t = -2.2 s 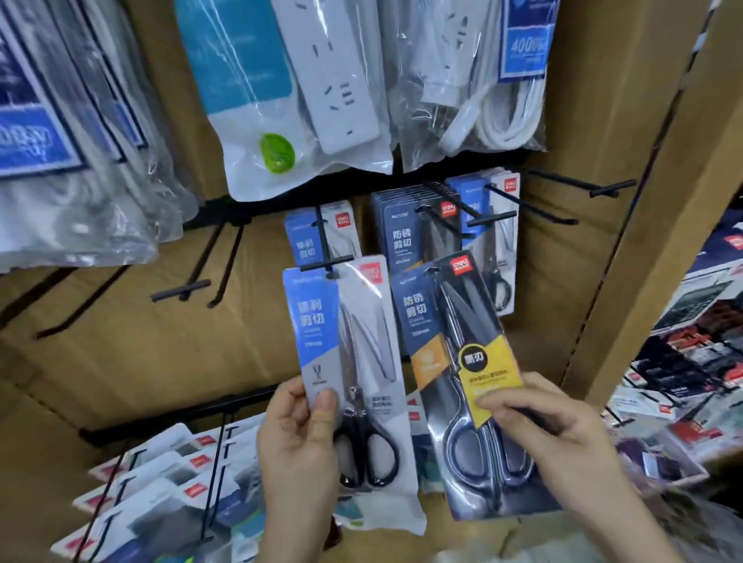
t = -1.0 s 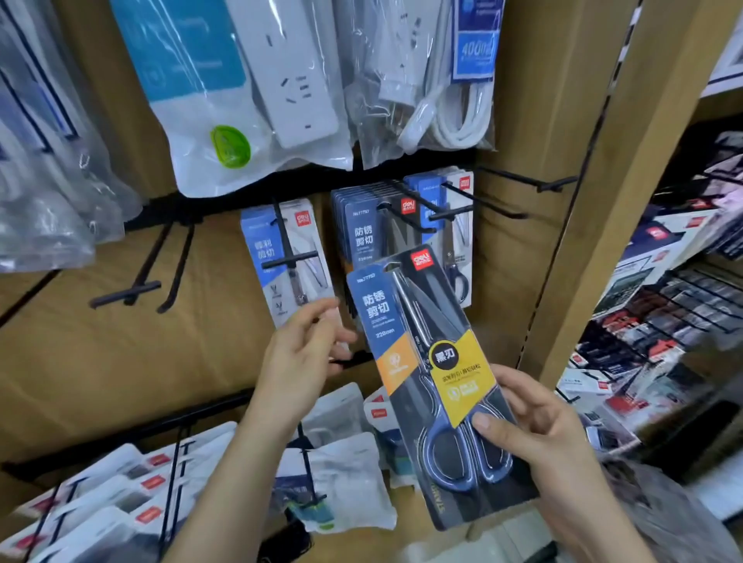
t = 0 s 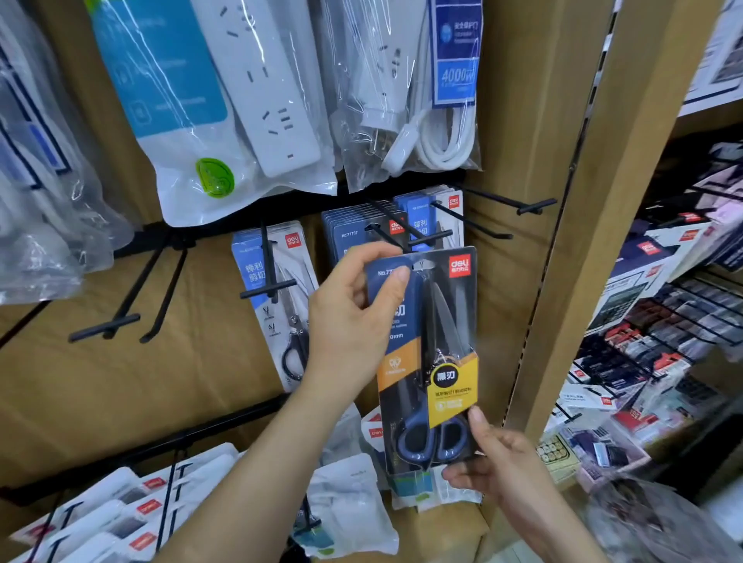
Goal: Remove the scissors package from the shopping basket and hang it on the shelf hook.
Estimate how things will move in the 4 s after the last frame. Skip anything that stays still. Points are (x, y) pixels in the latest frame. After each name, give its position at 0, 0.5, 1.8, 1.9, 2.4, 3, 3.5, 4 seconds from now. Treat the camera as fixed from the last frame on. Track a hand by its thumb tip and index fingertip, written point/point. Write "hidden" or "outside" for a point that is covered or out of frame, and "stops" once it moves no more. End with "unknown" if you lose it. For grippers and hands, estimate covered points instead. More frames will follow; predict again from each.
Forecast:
dark scissors pack with yellow label: (427, 360) (414, 334) (380, 291) (380, 291) hidden hidden hidden hidden
left hand: (406, 271)/(406, 258) (379, 306)/(357, 242) outside outside unknown
right hand: (468, 413)/(440, 444) (463, 420)/(449, 414) (367, 456)/(346, 457) (328, 536)/(297, 550) unknown

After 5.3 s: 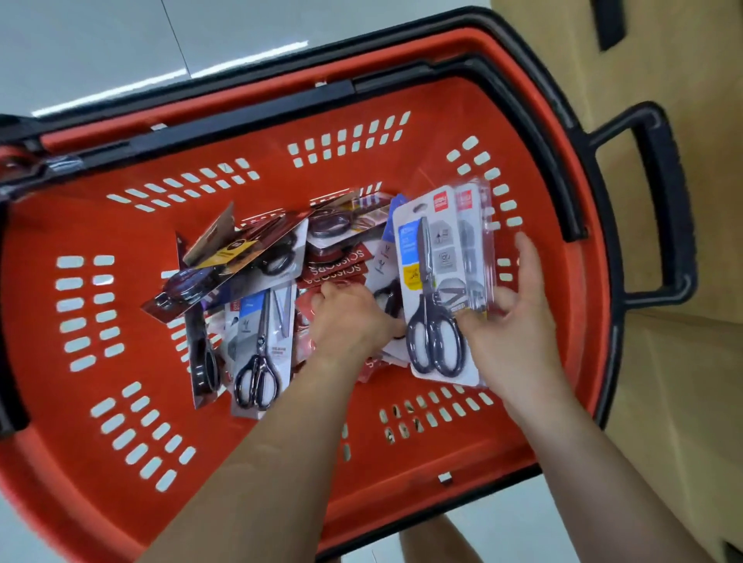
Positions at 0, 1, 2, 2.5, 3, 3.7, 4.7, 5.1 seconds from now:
white scissors pack with yellow label: (439, 284) (414, 321) (441, 291) (423, 281) hidden hidden hidden hidden
white scissors pack with yellow label: (474, 250) (460, 281) (473, 262) (463, 259) hidden hidden hidden hidden
blue-white pack of black scissors: hidden (308, 276) (399, 278) (302, 322) hidden hidden hidden hidden
blue-white pack of non-stick scissors: hidden (362, 309) (419, 272) (384, 377) (256, 228) hidden hidden hidden
left hand: (410, 319)/(361, 304) (319, 340)/(310, 328) (413, 337)/(387, 311) (322, 418)/(306, 318) (515, 479)/(316, 248) unknown
right hand: (454, 303)/(522, 226) (437, 330)/(412, 308) (439, 324)/(436, 280) (410, 328)/(381, 319) (546, 389)/(473, 320) unknown

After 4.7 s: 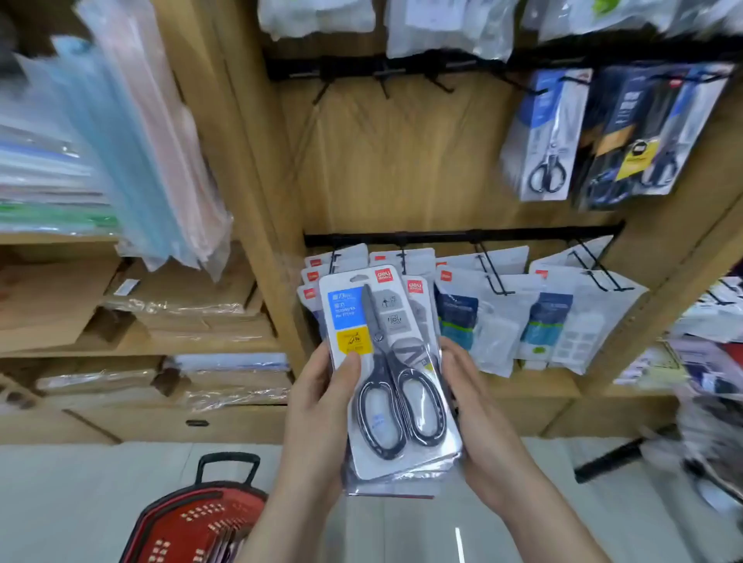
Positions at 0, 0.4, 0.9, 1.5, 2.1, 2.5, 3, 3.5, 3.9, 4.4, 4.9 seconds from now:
white scissors pack with yellow label: (385, 369) (679, 309) (638, 198) (558, 157) (583, 122) (590, 110) (548, 119) (528, 107) (611, 38) stops
white scissors pack with yellow label: (423, 319) (654, 302) (630, 240) (589, 190) (645, 165) (648, 166) (624, 172) (617, 160) (611, 158) (593, 171) (587, 159)
left hand: (359, 357)/(371, 339) (525, 301)/(500, 312) (525, 252)/(570, 261) (501, 197)/(505, 207) (515, 154)/(525, 156) (525, 147)/(525, 150) (500, 140)/(500, 103) (487, 138)/(480, 104) (597, 187)/(573, 173) (545, 196)/(535, 196) (531, 187)/(539, 189)
right hand: (440, 349)/(427, 332) (656, 329)/(650, 296) (593, 311)/(611, 233) (552, 227)/(592, 193) (634, 211)/(658, 164) (624, 213)/(655, 157) (598, 220)/(637, 161) (594, 207)/(627, 154) (576, 205)/(610, 152) (626, 176)/(610, 162) (598, 192)/(579, 177)

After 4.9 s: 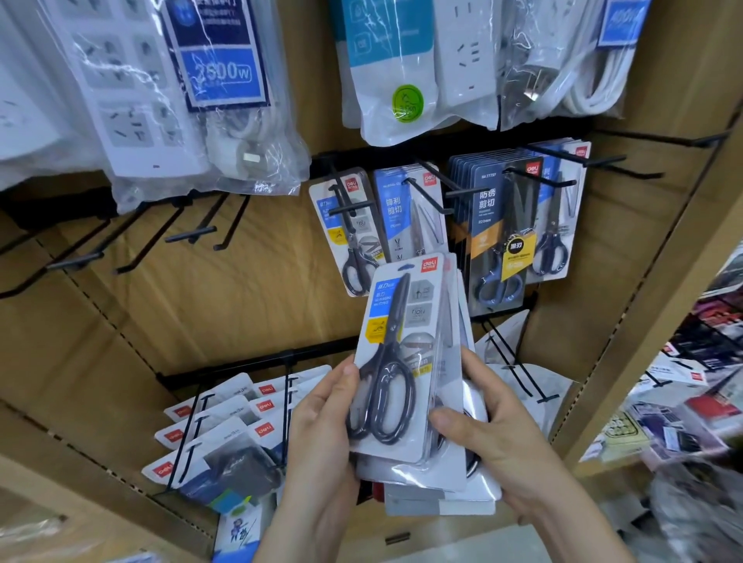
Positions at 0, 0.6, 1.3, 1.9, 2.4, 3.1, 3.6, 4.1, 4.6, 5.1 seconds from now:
white scissors pack with yellow label: (401, 358) (376, 376) (366, 324) (352, 310) (343, 250) (340, 232) stops
blue-white pack of black scissors: hidden (473, 374) (449, 380) (440, 368) (420, 348) (413, 322) (360, 321) (380, 313) (315, 309) (330, 314)
blue-white pack of non-stick scissors: hidden hidden hidden hidden hidden hidden (449, 345) (446, 344) (380, 325) (372, 346)
pack of teal-handled scissors: hidden hidden hidden hidden hidden hidden hidden (448, 481) (443, 415) (486, 408)
left hand: (359, 368)/(379, 358) (342, 414)/(333, 379) (335, 344)/(329, 354) (323, 335)/(326, 351) (321, 271)/(322, 287) (406, 323)/(394, 310) (344, 330)/(326, 320) (434, 390)/(419, 363) (355, 349)/(368, 363) (347, 368)/(362, 370)
right hand: (424, 417)/(421, 343) (463, 410)/(491, 332) (440, 419)/(481, 327) (443, 415)/(469, 316) (427, 383)/(452, 305) (404, 367)/(433, 286) (448, 366)/(477, 296) (442, 366)/(467, 315) (436, 418)/(450, 340) (497, 414)/(477, 405)

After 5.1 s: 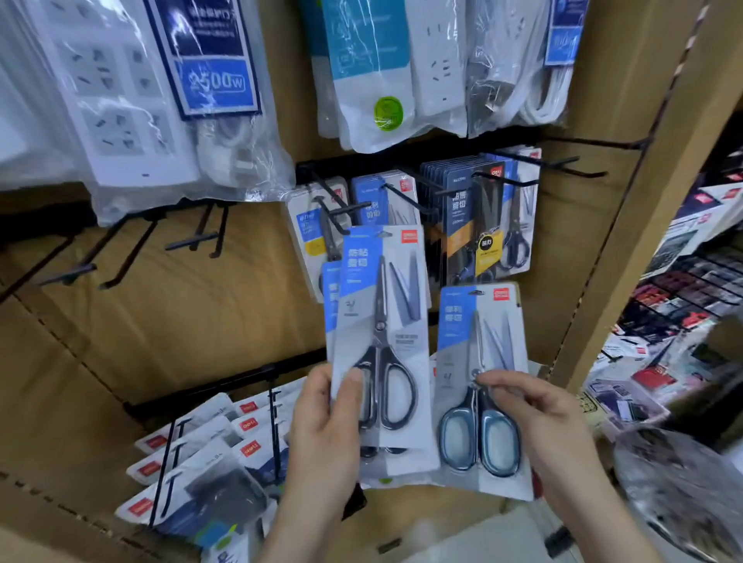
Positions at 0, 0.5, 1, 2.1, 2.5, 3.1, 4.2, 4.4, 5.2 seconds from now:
blue-white pack of black scissors: (332, 313) (502, 457) (588, 321) (576, 294) (573, 281) (542, 259) (505, 247) (504, 250) (439, 237)
blue-white pack of non-stick scissors: (383, 337) (461, 353) (479, 318) (425, 284) (389, 252) (415, 181) (415, 181) (415, 181) hidden
pack of teal-handled scissors: (482, 389) (511, 486) (610, 381) (618, 356) (615, 347) (566, 315) (550, 309) (560, 300) (553, 295)
red and gold scissors pack: hidden hidden hidden hidden hidden hidden (561, 254) (575, 248) (577, 268)
left hand: (353, 364)/(367, 364) (432, 376)/(443, 382) (468, 354)/(475, 362) (419, 317)/(416, 339) (389, 293)/(370, 304) (479, 298)/(463, 285) (418, 287)/(416, 272) (421, 289)/(419, 272) (391, 250)/(373, 211)
right hand: (491, 395)/(475, 386) (499, 389)/(474, 395) (539, 356)/(546, 361) (555, 325)/(553, 326) (559, 322)/(547, 322) (539, 320)/(503, 315) (545, 334)/(562, 271) (557, 325)/(580, 265) (554, 313)/(563, 284)

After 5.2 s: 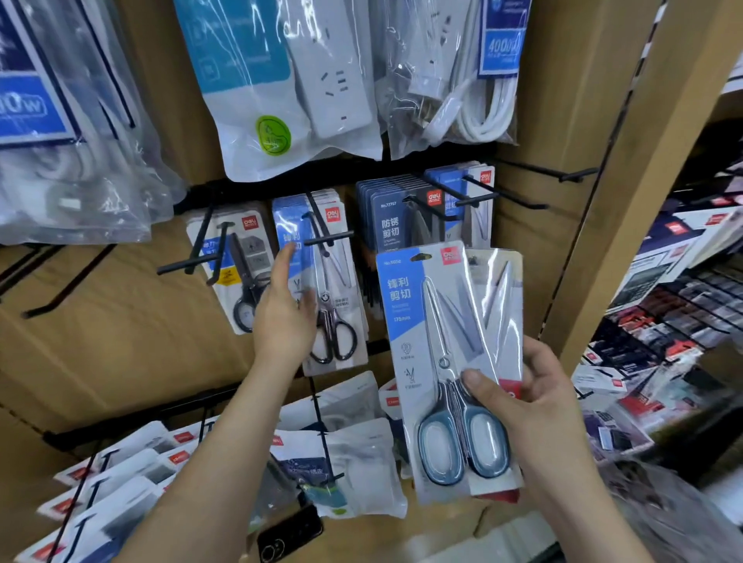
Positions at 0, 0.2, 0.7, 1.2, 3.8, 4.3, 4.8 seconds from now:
pack of teal-handled scissors: (447, 371) (443, 370) (401, 361) (412, 361) (466, 254) stops
red and gold scissors pack: (499, 325) (498, 326) (508, 370) (511, 408) (309, 395) (89, 424) (100, 403)
left hand: (308, 284)/(288, 240) (329, 297)/(332, 282) (376, 344)/(372, 315) (392, 341)/(415, 309) (227, 346)/(186, 317) outside (91, 411)/(83, 385)
right hand: (466, 381)/(486, 341) (463, 378)/(486, 344) (538, 347)/(551, 302) (543, 383)/(516, 386) unknown

